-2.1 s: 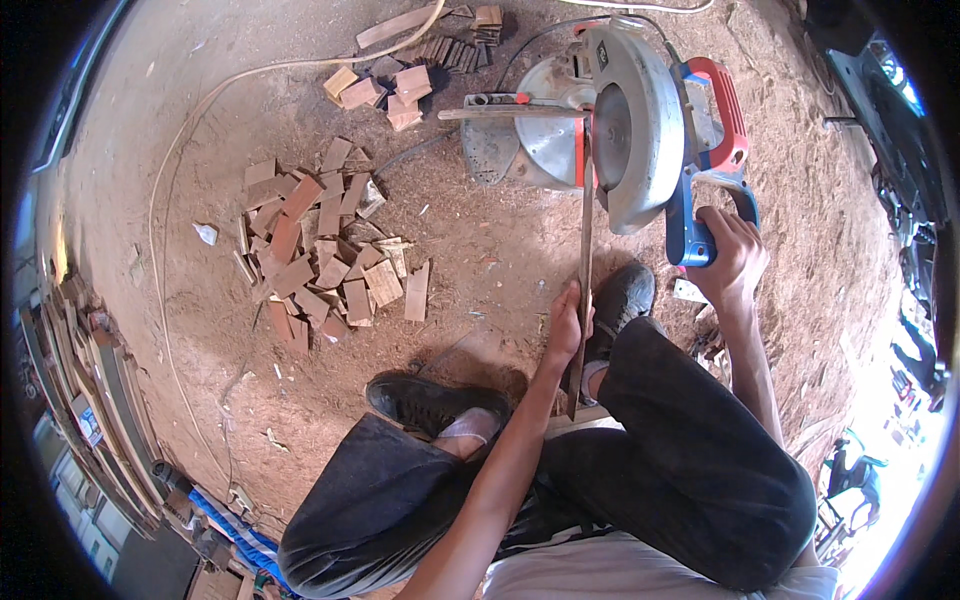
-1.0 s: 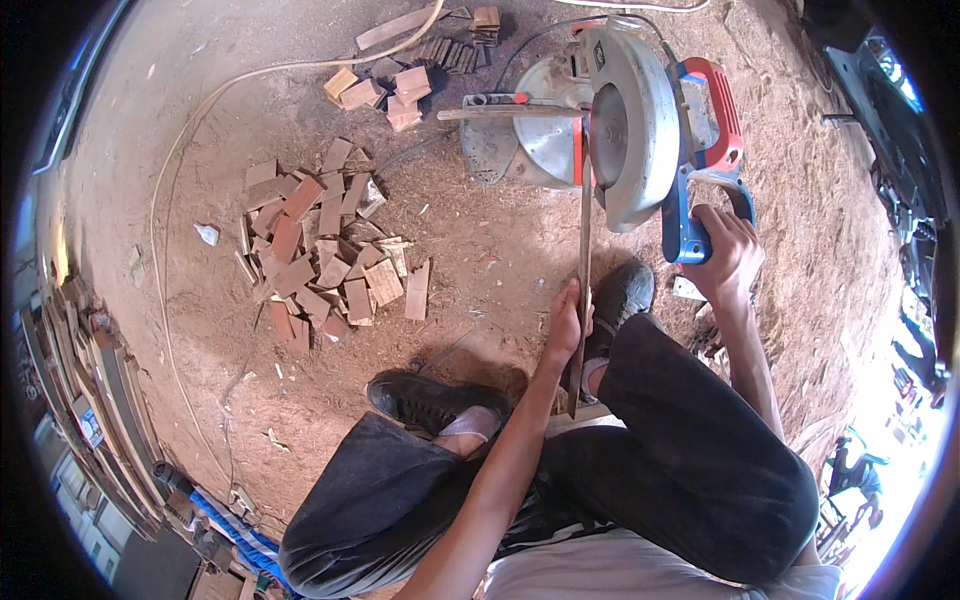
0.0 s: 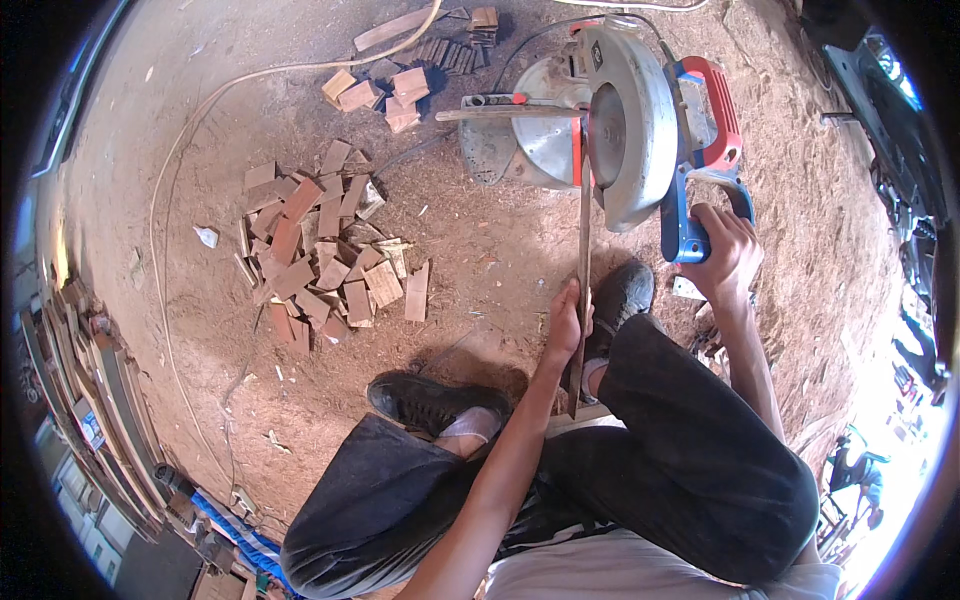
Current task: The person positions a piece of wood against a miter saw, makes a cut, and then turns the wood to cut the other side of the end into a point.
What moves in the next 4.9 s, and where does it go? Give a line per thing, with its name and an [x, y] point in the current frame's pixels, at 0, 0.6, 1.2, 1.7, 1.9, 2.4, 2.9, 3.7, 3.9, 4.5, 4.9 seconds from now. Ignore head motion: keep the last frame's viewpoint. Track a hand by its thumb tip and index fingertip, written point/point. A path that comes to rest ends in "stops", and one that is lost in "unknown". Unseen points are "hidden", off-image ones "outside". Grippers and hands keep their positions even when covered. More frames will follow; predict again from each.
long wooden slat with pointed tip: [585, 264] [584, 264] [581, 265] [581, 266] [581, 265] [582, 264] [583, 264] [606, 276] [588, 280] [542, 297] [514, 282]
miter saw with blue and red handles: [634, 130] [635, 131] [636, 128] [637, 130] [636, 131] [635, 131] [635, 132] [639, 136] [633, 129] [648, 123] [658, 116]
left hand: [571, 279]/[585, 300] [568, 280]/[584, 301] [568, 282]/[583, 303] [567, 283]/[586, 301] [567, 284]/[585, 301] [567, 284]/[588, 299] [566, 283]/[588, 298] [580, 287]/[593, 306] [574, 290]/[587, 308] [529, 310]/[535, 310] [507, 320]/[507, 322]
right hand: [687, 246]/[694, 215] [690, 235]/[695, 214] [696, 230]/[702, 214] [696, 229]/[702, 212] [695, 232]/[699, 213] [694, 237]/[696, 214] [689, 243]/[694, 211] [691, 236]/[696, 217] [692, 233]/[696, 212] [698, 226]/[717, 183] [728, 210]/[731, 125]

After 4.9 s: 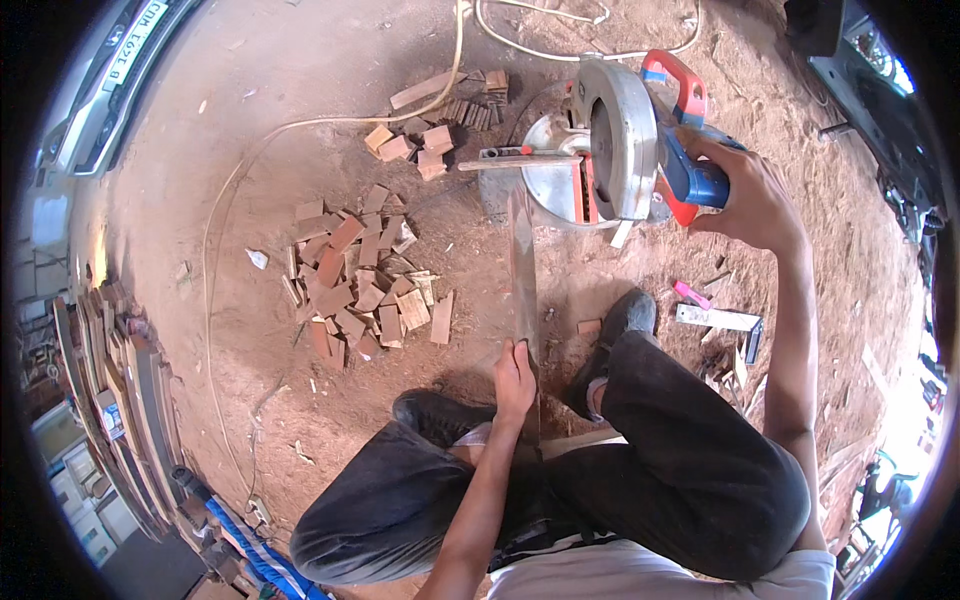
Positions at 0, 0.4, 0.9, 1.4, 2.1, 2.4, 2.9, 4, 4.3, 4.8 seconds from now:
long wooden slat with pointed tip: [526, 310] [509, 300] [510, 296] [503, 295] [443, 340] [464, 341] [472, 349] [470, 366] [470, 363] [454, 418]
miter saw with blue and red handles: [624, 150] [621, 136] [626, 130] [616, 132] stops
left hand: [520, 343]/[521, 347] [506, 356]/[507, 367] [505, 363]/[505, 367] [500, 369]/[526, 372] [490, 433]/[497, 433] [531, 401]/[537, 413] [443, 355]/[479, 333] [326, 426]/[322, 364] [342, 397]/[351, 314] [372, 375]/[351, 363]
right hand: [697, 223]/[691, 148] [720, 172]/[685, 111] [736, 160]/[688, 102] [721, 163]/[698, 103] [486, 401]/[471, 364] [467, 407]/[472, 391] [486, 394]/[492, 376] [482, 429]/[485, 421] [485, 386]/[468, 413] [504, 419]/[479, 442]

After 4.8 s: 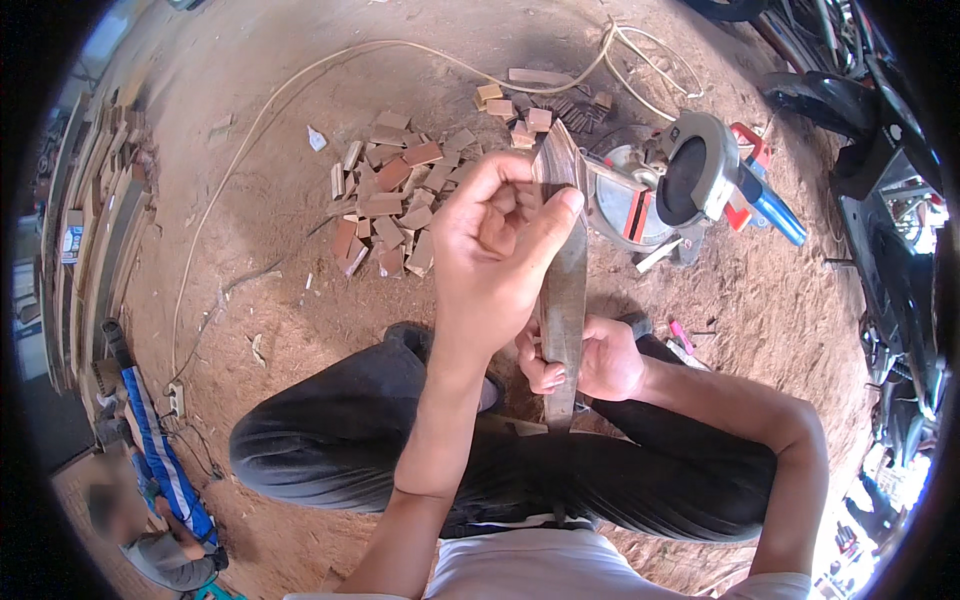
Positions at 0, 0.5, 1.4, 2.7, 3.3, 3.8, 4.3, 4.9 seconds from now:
long wooden slat with pointed tip: [564, 292] [565, 300] [537, 303] [515, 306] [391, 324] [562, 288] [614, 278] [591, 245]
left hand: [574, 198]/[560, 182] [564, 205]/[555, 204] [497, 217]/[487, 179] [475, 245]/[451, 161] [254, 302]/[185, 240] [190, 408]/[187, 396] [224, 364]/[217, 344] [490, 305]/[503, 280]
right hand: [571, 331]/[530, 353] [567, 335]/[533, 368] [557, 320]/[526, 371] [544, 326]/[511, 374] [499, 371]/[479, 352] [595, 304]/[583, 278] [629, 300]/[631, 266] [592, 280]/[598, 230]

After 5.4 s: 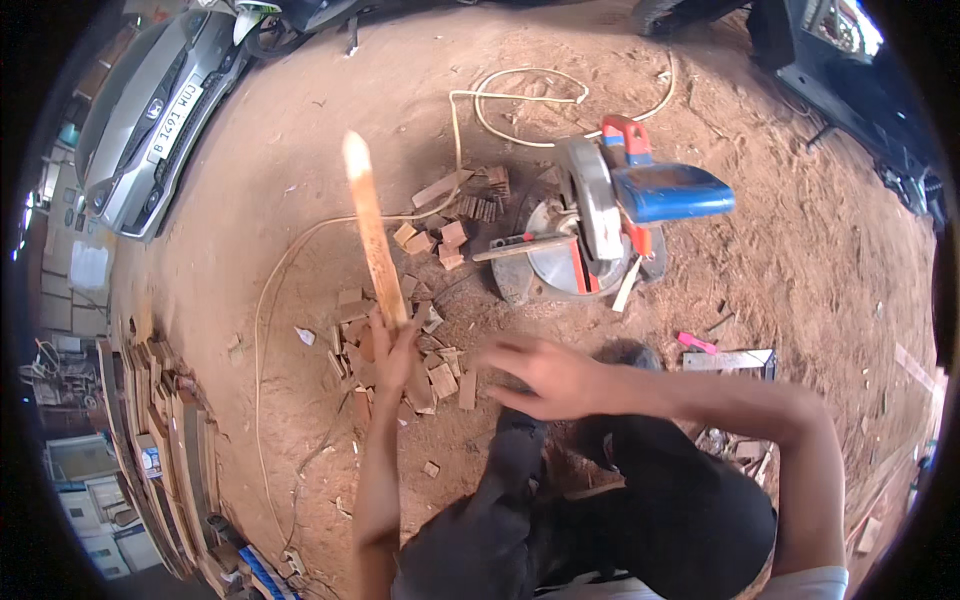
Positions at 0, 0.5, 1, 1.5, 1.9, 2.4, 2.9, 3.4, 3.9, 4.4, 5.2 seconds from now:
long wooden slat with pointed tip: [384, 277] [383, 253] [381, 235] [410, 239] [454, 258] [498, 247] [527, 261] [521, 313] [527, 339] [536, 340] [527, 355]
left hand: [404, 324]/[387, 309] [374, 297]/[363, 277] [389, 266]/[376, 249] [430, 260]/[424, 246] [485, 290]/[474, 268] [532, 316]/[514, 279] [546, 341]/[539, 305] [511, 367]/[509, 355] [501, 346]/[475, 304] [505, 350]/[473, 306] [484, 362]/[488, 332]
right hand: [500, 394]/[485, 370] [588, 405]/[585, 399] [597, 396]/[594, 391] [594, 372]/[593, 369] [567, 364]/[561, 347] [582, 367]/[579, 358] [583, 375]/[576, 363] [617, 342]/[612, 339] [618, 348]/[612, 343] [621, 354]/[614, 348] [623, 361]/[620, 333]

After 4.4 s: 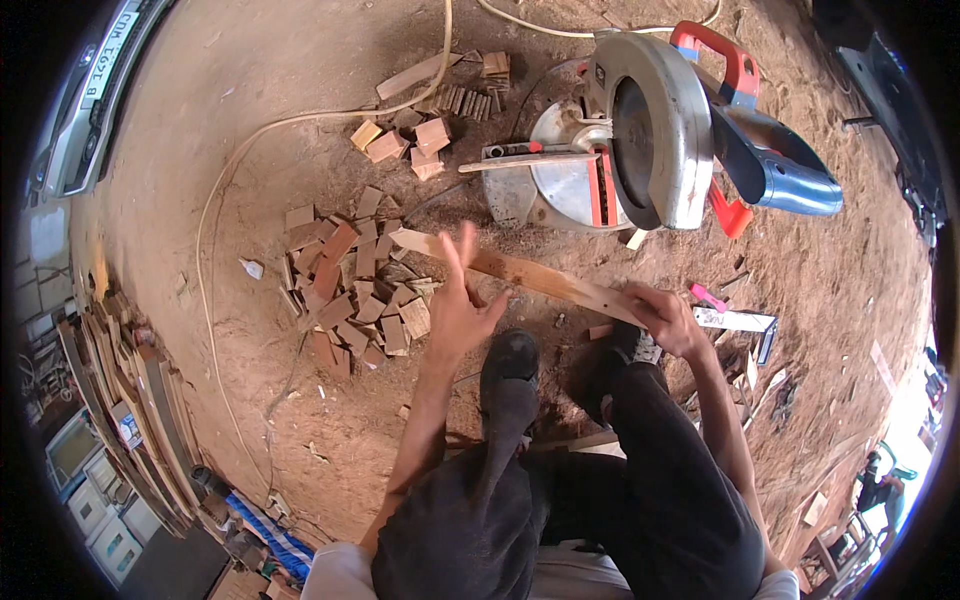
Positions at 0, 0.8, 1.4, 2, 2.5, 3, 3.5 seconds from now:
long wooden slat with pointed tip: [533, 276] [522, 297] [516, 278] [509, 268] [505, 266] [500, 282] [480, 286]
left hand: [495, 288]/[455, 233] [467, 302]/[474, 266] [486, 308]/[492, 240] [499, 283]/[514, 247] [494, 282]/[505, 246] [504, 298]/[517, 264] [467, 226]/[462, 195]
right hand: [634, 307]/[626, 297] [634, 314]/[635, 281] [628, 304]/[633, 275] [629, 291]/[638, 245] [632, 287]/[638, 247] [623, 304]/[627, 264] [596, 332]/[602, 310]

